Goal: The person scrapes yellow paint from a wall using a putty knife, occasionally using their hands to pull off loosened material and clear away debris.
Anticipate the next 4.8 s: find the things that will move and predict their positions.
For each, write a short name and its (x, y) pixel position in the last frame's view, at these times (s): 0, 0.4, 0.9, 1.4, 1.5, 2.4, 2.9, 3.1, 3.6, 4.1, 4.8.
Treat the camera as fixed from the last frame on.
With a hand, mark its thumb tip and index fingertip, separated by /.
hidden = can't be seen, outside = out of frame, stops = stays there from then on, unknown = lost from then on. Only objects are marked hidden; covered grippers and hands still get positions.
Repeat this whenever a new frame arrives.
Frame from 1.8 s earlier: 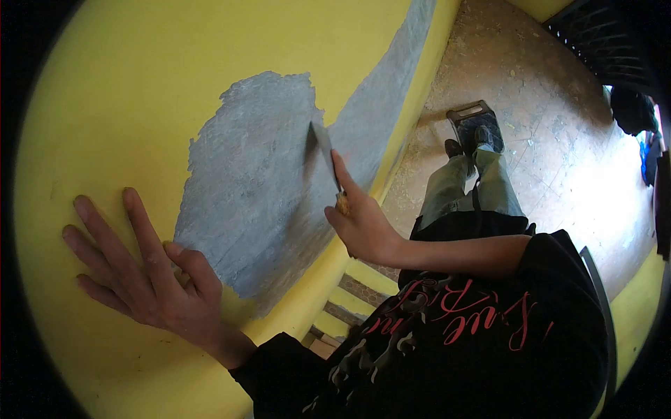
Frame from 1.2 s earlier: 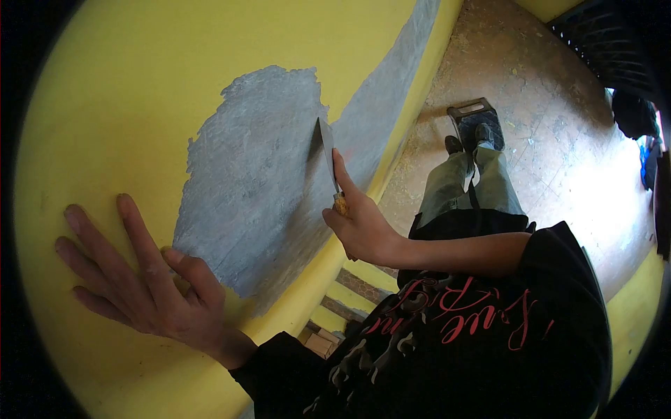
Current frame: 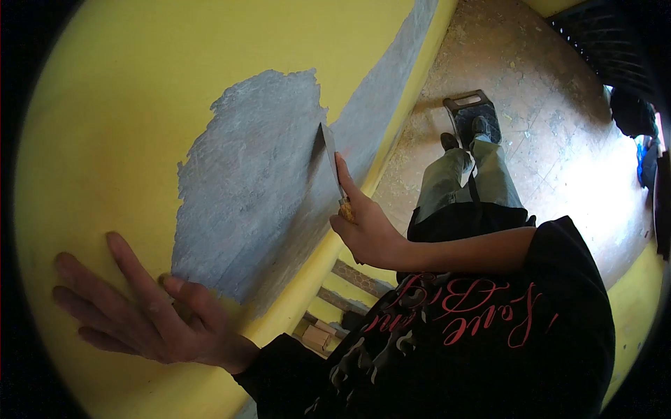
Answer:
metal putty knife with yellow handle: (337, 175) (342, 172) (324, 163) (323, 159) (317, 176) (335, 153) (330, 165) (334, 160) (321, 146) (326, 151) (314, 161)
left hand: (152, 285)/(107, 225) (154, 287)/(110, 225) (158, 288)/(112, 227) (155, 284)/(110, 222) (155, 283)/(110, 221) (154, 279)/(112, 222) (153, 280)/(114, 222) (152, 281)/(114, 222) (152, 277)/(116, 218) (152, 271)/(118, 213) (155, 270)/(118, 208)
right hand: (338, 220)/(343, 157) (346, 220)/(349, 156) (322, 199)/(326, 156) (312, 200)/(328, 160) (309, 206)/(324, 163) (327, 189)/(338, 148) (327, 199)/(330, 159) (327, 191)/(332, 152) (313, 182)/(328, 141) (321, 171)/(329, 128) (310, 189)/(320, 145)

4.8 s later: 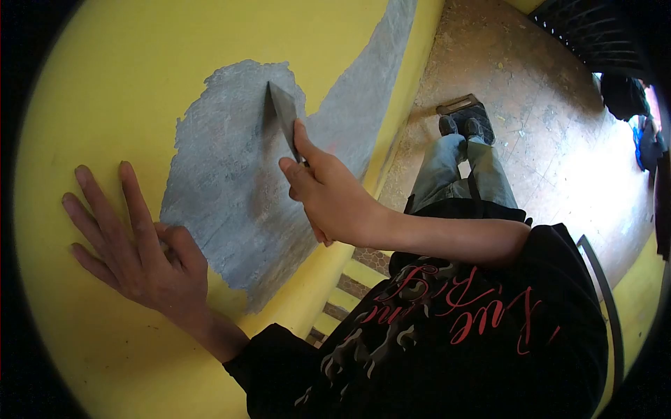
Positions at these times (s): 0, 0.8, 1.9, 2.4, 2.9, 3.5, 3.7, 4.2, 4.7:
metal putty knife with yellow handle: (294, 145) (299, 152) (314, 108) (297, 126) (287, 126) (262, 140) (270, 141) (288, 119) (283, 146)
left hand: (147, 227)/(126, 158) (150, 226)/(128, 158) (149, 235)/(127, 165) (150, 236)/(125, 160) (151, 239)/(121, 162) (153, 243)/(122, 169) (152, 242)/(123, 169) (152, 243)/(122, 168) (151, 237)/(121, 164)
right hand: (287, 165)/(300, 133) (292, 167)/(307, 135) (294, 136)/(307, 108) (289, 148)/(305, 112) (282, 149)/(295, 100) (268, 148)/(283, 92) (271, 149)/(284, 90) (280, 142)/(297, 87) (293, 183)/(293, 108)

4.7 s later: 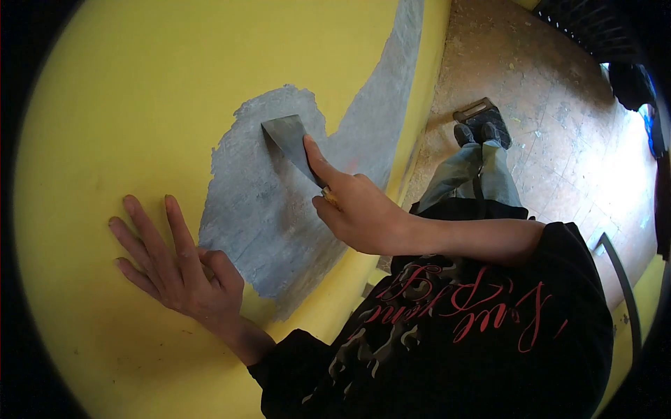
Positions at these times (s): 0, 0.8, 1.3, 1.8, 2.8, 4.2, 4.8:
metal putty knife with yellow handle: (308, 170) (308, 172) (314, 145) (300, 115) (312, 167) (568, 159) (542, 89)
left hand: (193, 254)/(164, 191) (195, 257)/(167, 195) (196, 259)/(167, 197) (193, 258)/(167, 199) (194, 256)/(167, 193) (421, 212)/(413, 211) (455, 180)/(447, 169)
right hand: (319, 202)/(315, 134) (323, 169)/(323, 107) (326, 178)/(322, 115) (315, 165)/(312, 97) (330, 202)/(321, 139) (566, 161)/(564, 169) (542, 92)/(544, 95)

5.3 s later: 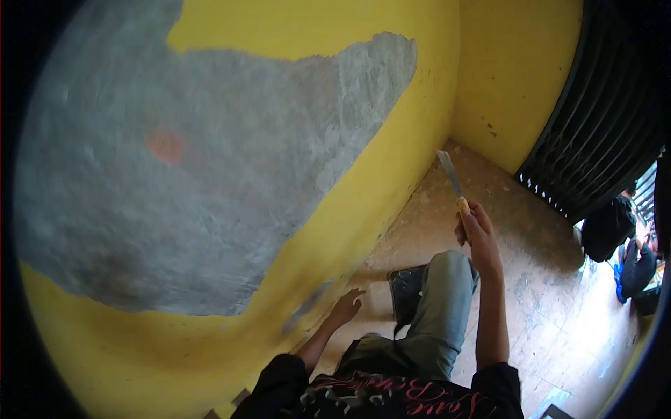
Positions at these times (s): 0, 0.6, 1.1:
metal putty knife with yellow handle: (457, 190) (294, 208) (292, 115)
left hand: (358, 303)/(362, 292) (290, 310)/(293, 299) (267, 192)/(268, 171)
right hand: (463, 210)/(454, 208) (297, 231)/(308, 232) (291, 128)/(300, 131)

